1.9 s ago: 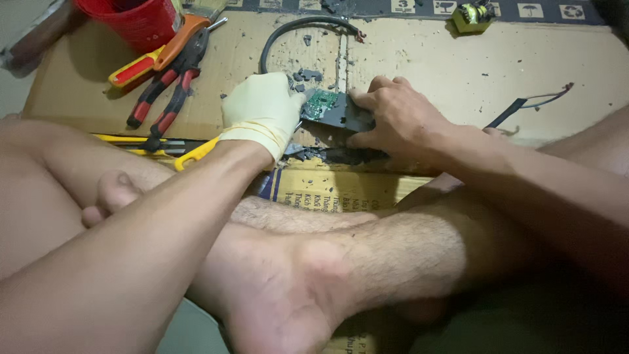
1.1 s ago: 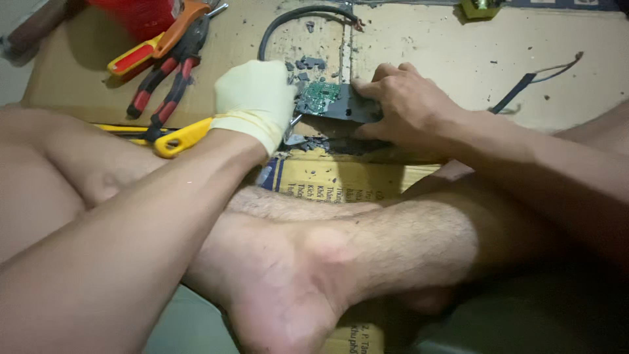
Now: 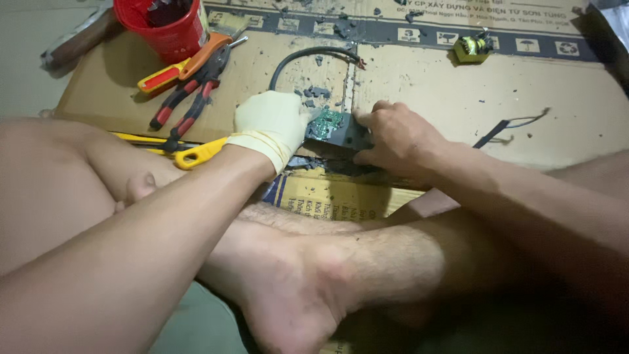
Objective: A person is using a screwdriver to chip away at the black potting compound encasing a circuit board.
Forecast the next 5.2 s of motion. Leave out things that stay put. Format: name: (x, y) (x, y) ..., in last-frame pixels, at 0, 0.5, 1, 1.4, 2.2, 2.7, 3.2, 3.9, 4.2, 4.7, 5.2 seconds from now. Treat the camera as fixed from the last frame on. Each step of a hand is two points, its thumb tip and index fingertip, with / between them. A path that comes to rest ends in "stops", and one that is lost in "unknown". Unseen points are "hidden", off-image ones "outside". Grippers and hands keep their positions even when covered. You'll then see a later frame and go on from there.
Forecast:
yellow utility knife: (208, 150) (193, 152) (188, 133) (176, 138) (177, 141) (177, 143) (183, 143) (183, 179) (201, 174) (195, 157) (191, 138)
left hand: (308, 112)/(294, 116) (305, 112)/(296, 120) (299, 112)/(287, 118) (290, 115)/(277, 119) outside/(220, 15) (287, 113)/(278, 118) (288, 113)/(279, 122) (294, 129)/(277, 136) (301, 131)/(286, 137) (305, 142)/(295, 141) (299, 125)/(282, 127)
right hand: (356, 157)/(359, 130) (355, 157)/(357, 116) (342, 149)/(354, 108) (343, 149)/(355, 110) outside (339, 60)/(337, 53) (326, 147)/(350, 110) (325, 148)/(346, 111) stops

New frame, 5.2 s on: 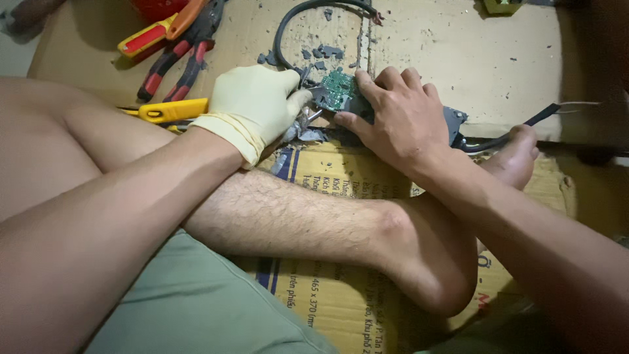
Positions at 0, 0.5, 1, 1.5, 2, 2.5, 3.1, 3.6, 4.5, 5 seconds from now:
yellow utility knife: (185, 109) (188, 110) (188, 111) (190, 112) (189, 113) (191, 112) (188, 109) (177, 108) (182, 78) (187, 98)
potted circuit board with black cables: (383, 107) (383, 107) (383, 108) (383, 109) (384, 107) (383, 107) (384, 108) (384, 107) (385, 84) (386, 84)
left hand: (308, 92)/(288, 94) (314, 91)/(293, 96) (313, 102)/(300, 104) (314, 102)/(298, 103) (310, 97)/(297, 99) (311, 92)/(299, 97) (306, 86)/(288, 94) (303, 99)/(284, 103) (309, 110)/(278, 113) (313, 102)/(290, 104)
right hand: (336, 116)/(359, 71) (334, 113)/(359, 73) (339, 113)/(357, 76) (339, 115)/(357, 76) (339, 109)/(358, 76) (338, 110)/(358, 74) (338, 111)/(360, 74) (338, 113)/(357, 78) (343, 117)/(341, 61) (342, 113)/(342, 60)

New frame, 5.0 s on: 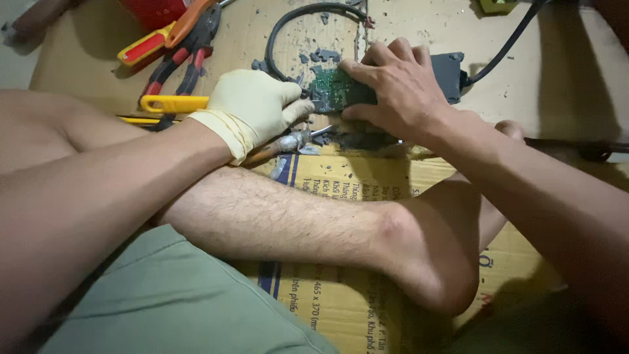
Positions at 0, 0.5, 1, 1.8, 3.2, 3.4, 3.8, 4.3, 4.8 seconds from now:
yellow utility knife: (187, 103) (185, 108) (192, 103) (183, 95) (185, 110) (185, 111) (184, 115) (190, 103) (179, 114)
left hand: (311, 105)/(289, 107) (313, 102)/(286, 104) (315, 119)/(296, 115) (308, 112)/(278, 110) (308, 102)/(288, 106) (308, 104)/(286, 108) (308, 109)/(290, 111) (318, 114)/(290, 113) (303, 96)/(279, 102)
right hand: (341, 115)/(340, 62) (340, 112)/(342, 61) (341, 111)/(345, 60) (341, 113)/(338, 63) (338, 97)/(337, 66) stops

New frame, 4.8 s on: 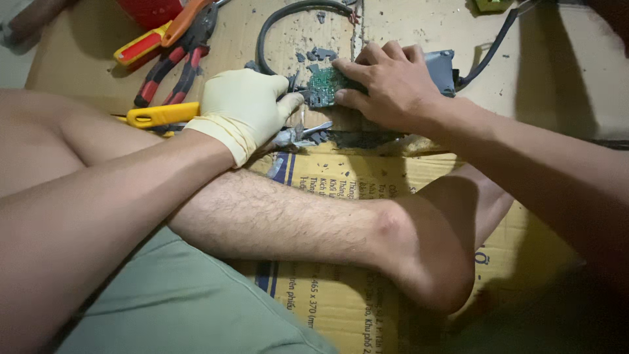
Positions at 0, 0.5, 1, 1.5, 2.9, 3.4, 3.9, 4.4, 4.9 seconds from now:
yellow utility knife: (176, 113) (180, 110) (169, 113) (174, 118) (203, 117) (190, 123) (187, 111) (190, 107) (183, 107)
left hand: (300, 95)/(277, 101) (308, 101)/(287, 105) (304, 108)/(278, 121) (305, 108)/(284, 115) (312, 79)/(289, 82) (315, 72)/(291, 89) (307, 79)/(283, 91) (308, 83)/(288, 89) (306, 91)/(284, 89)
right hand: (335, 95)/(334, 61) (336, 100)/(334, 67) (334, 108)/(330, 69) (333, 109)/(334, 71) (337, 84)/(359, 59) (335, 82)/(360, 61) (341, 77)/(355, 55) (336, 84)/(351, 60) (335, 93)/(342, 57)

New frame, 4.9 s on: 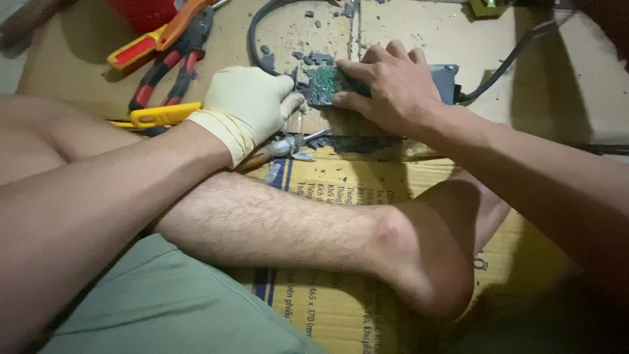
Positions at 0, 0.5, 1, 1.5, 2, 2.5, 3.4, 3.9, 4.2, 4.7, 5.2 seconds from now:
yellow utility knife: (177, 113) (174, 111) (181, 119) (180, 117) (185, 123) (184, 124) (195, 124) (198, 124) (197, 123) (193, 105) (197, 116)
left hand: (301, 96)/(280, 95) (299, 98)/(275, 98) (303, 95)/(282, 100) (309, 99)/(285, 101) (307, 97)/(288, 98) (306, 99)/(287, 102) (309, 84)/(285, 94) (316, 85)/(295, 91) (312, 85)/(292, 92) (308, 91)/(290, 94) (314, 87)/(293, 89)

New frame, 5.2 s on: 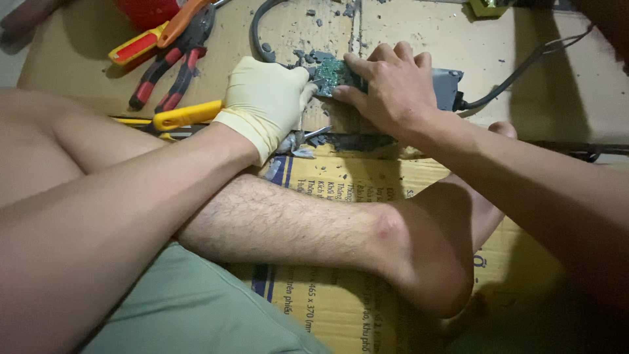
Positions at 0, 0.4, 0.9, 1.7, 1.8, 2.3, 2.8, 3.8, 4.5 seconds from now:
yellow utility knife: (199, 113) (196, 115) (192, 120) (190, 120) (186, 119) (195, 121) (201, 135) (199, 121) (203, 123)
left hand: (316, 85)/(295, 88) (310, 82)/(291, 85) (311, 85)/(304, 84) (308, 95)/(292, 95) (307, 96)/(287, 97) (312, 83)/(296, 92) (313, 84)/(301, 96) (313, 75)/(293, 85) (300, 82)/(295, 90)

